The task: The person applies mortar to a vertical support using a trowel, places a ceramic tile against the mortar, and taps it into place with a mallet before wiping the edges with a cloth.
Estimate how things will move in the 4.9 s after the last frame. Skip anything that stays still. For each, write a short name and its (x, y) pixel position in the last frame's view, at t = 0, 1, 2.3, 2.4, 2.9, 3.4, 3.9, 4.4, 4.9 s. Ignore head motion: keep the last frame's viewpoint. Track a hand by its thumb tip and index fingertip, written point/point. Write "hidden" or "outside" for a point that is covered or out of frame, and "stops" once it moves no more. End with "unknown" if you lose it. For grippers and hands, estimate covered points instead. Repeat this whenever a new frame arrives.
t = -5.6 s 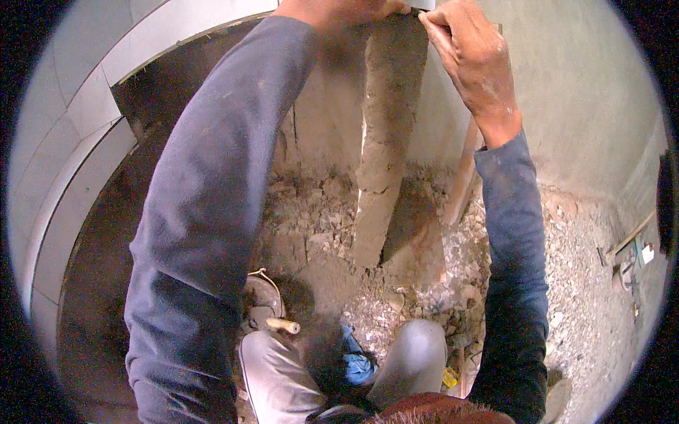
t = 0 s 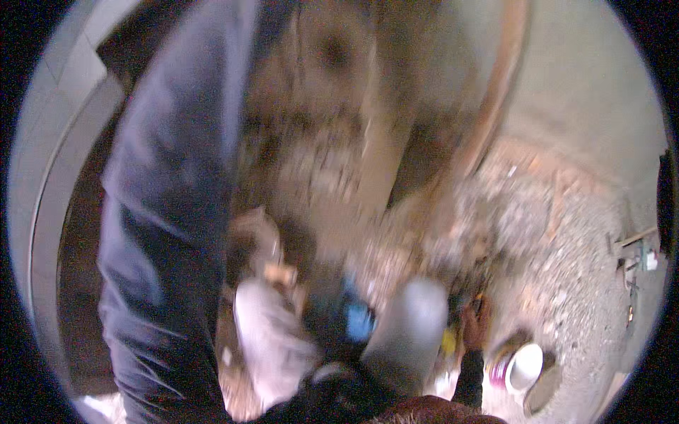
tile nippers with orange-trimmed handles: (480, 301) outside outside outside outside outside outside (486, 179) (487, 185)
right hand: (464, 303)/(476, 294) (463, 24)/(500, 17) (460, 5)/(499, 6) (457, 5)/(496, 6) (447, 4)/(484, 5) (451, 1)/(488, 1) (447, 5)/(481, 1) (464, 209)/(480, 201) (464, 209)/(478, 199)

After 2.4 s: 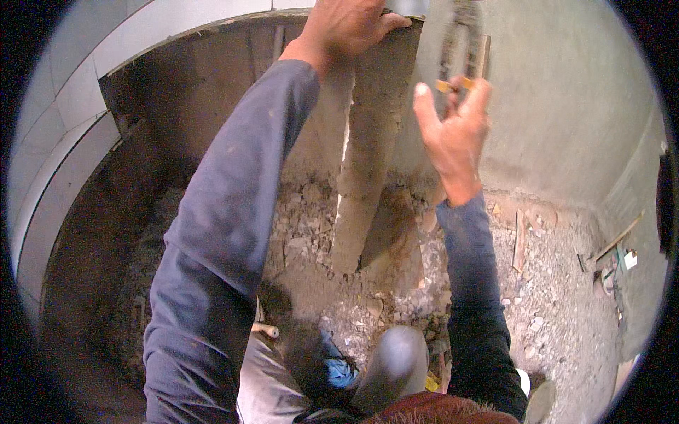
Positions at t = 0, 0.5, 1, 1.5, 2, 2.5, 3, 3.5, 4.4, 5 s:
tile nippers with orange-trimmed handles: (459, 53) (449, 52) (451, 48) (441, 51) (445, 233) (447, 238) hidden hidden hidden hidden
rubber mallet with wooden handle: hidden hidden hidden hidden hidden hidden (442, 363) (459, 346) (518, 272) (449, 38)
right hand: (418, 86)/(453, 82) (409, 85)/(441, 80) (413, 82)/(445, 76) (409, 84)/(439, 76) (427, 263)/(442, 253) (428, 263)/(440, 252) (412, 337)/(421, 328) (410, 317)/(416, 312) (530, 277)/(510, 274) (411, 17)/outside

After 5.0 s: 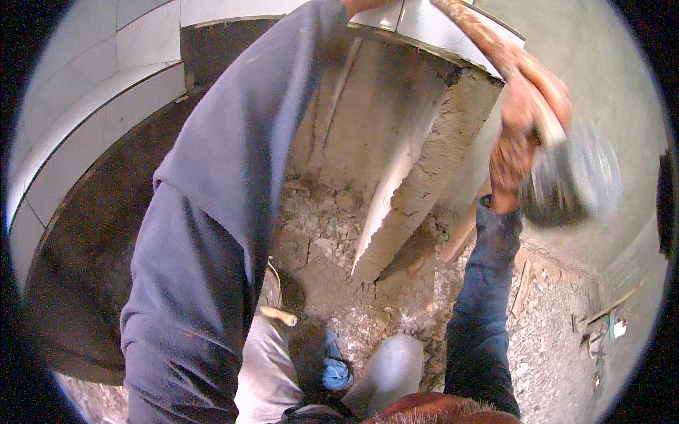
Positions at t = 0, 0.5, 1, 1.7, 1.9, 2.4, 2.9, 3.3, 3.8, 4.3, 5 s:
rubber mallet with wooden handle: (536, 109) (525, 74) (527, 68) (573, 289) (577, 285) (572, 280) (448, 362) (442, 400) hidden hidden (423, 412)
metal putty knife: hidden hidden hidden hidden hidden hidden hidden hidden hidden (485, 280) outside
left hand: outside outside outside (392, 26)/outside (380, 27)/outside (363, 43)/(351, 6) (328, 314)/(320, 304) (297, 352)/(297, 343) (280, 357)/(284, 351) (326, 353)/(318, 348) (326, 350)/(319, 345)
right hand: (519, 87)/(535, 64) (489, 48)/(499, 43) (489, 36)/(498, 31) (540, 320)/(552, 288) (554, 318)/(560, 284) (557, 292)/(555, 269) (435, 361)/(442, 361) (433, 406)/(440, 403) (408, 365)/(412, 355) (485, 304)/(495, 295) (425, 6)/outside

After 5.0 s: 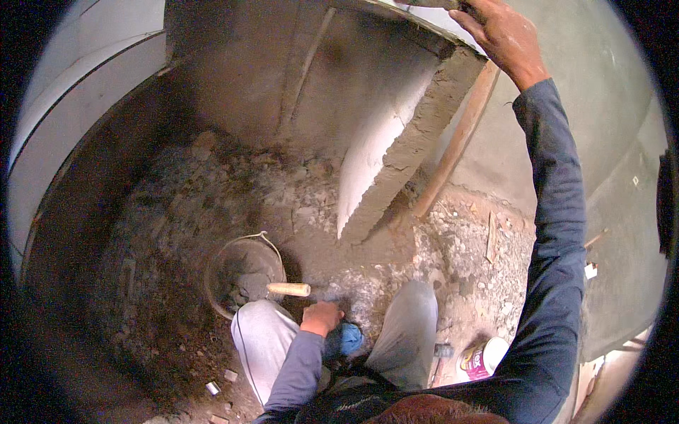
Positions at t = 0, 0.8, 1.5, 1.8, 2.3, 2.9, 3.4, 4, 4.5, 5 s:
metal putty knife: (437, 3) (468, 27) (396, 181) (438, 123) outside outside outside outside outside outside
right hand: (461, 14)/(469, 4) (495, 42)/(505, 41) (420, 218)/(418, 203) (451, 133)/(450, 114) outside/(492, 1) (474, 1)/outside (465, 4)/outside (479, 11)/outside (466, 10)/outside (474, 24)/outside

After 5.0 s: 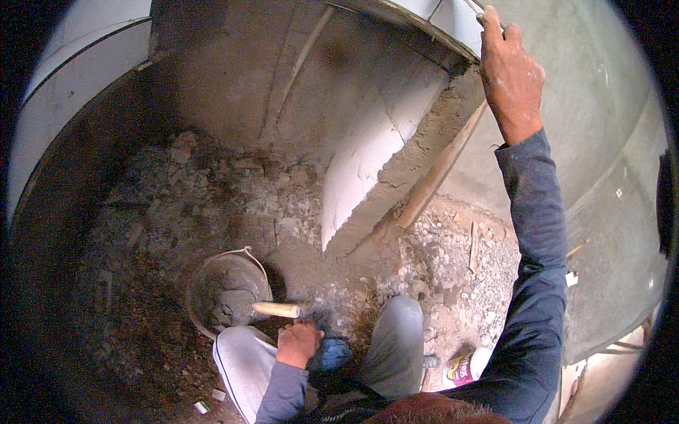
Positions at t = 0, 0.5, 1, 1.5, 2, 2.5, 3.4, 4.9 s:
metal putty knife: (474, 7) (490, 11) (531, 19) (536, 131) (417, 252) (394, 208) (438, 250) (533, 47)
left hand: (322, 336)/(308, 332) (319, 338)/(306, 337) (319, 336)/(317, 330) (282, 171)/(302, 138) outside outside outside (441, 13)/outside
right hand: (496, 43)/(494, 15) (496, 18)/(499, 9) (527, 33)/(528, 21) (517, 153)/(516, 143) (425, 265)/(429, 260) (399, 220)/(397, 217) (440, 264)/(440, 262) (515, 59)/(514, 67)

